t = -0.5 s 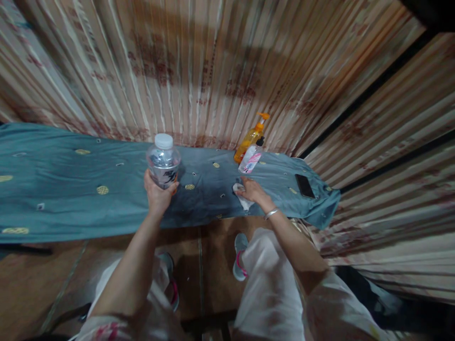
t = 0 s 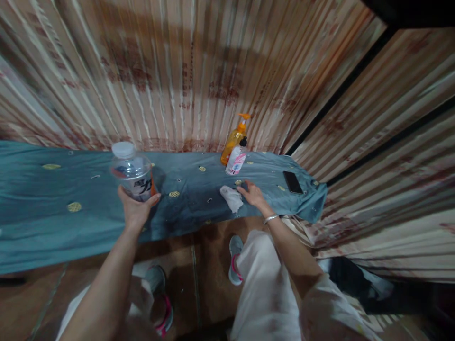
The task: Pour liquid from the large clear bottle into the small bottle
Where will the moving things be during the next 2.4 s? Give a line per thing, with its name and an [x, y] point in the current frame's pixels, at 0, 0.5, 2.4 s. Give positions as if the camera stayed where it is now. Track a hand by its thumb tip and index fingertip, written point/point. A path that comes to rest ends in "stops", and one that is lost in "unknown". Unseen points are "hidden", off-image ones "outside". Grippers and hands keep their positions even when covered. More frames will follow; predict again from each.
crumpled white tissue: [231, 198] [231, 198] [179, 178]
left hand: [160, 193]/[124, 184] [156, 200]/[108, 188] [149, 195]/[127, 187]
right hand: [238, 187]/[243, 181] [288, 190]/[300, 187] [183, 184]/[175, 181]

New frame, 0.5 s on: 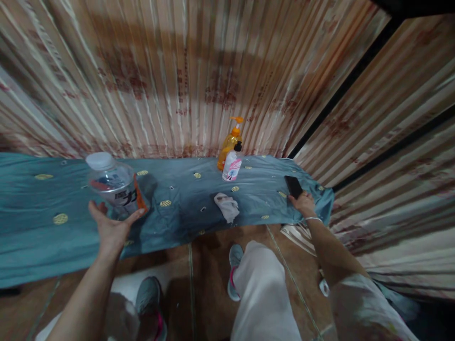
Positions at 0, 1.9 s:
crumpled white tissue: [227, 207] [173, 186]
left hand: [146, 210]/[97, 198] [139, 204]/[116, 197]
right hand: [291, 196]/[303, 193] [177, 191]/[169, 189]

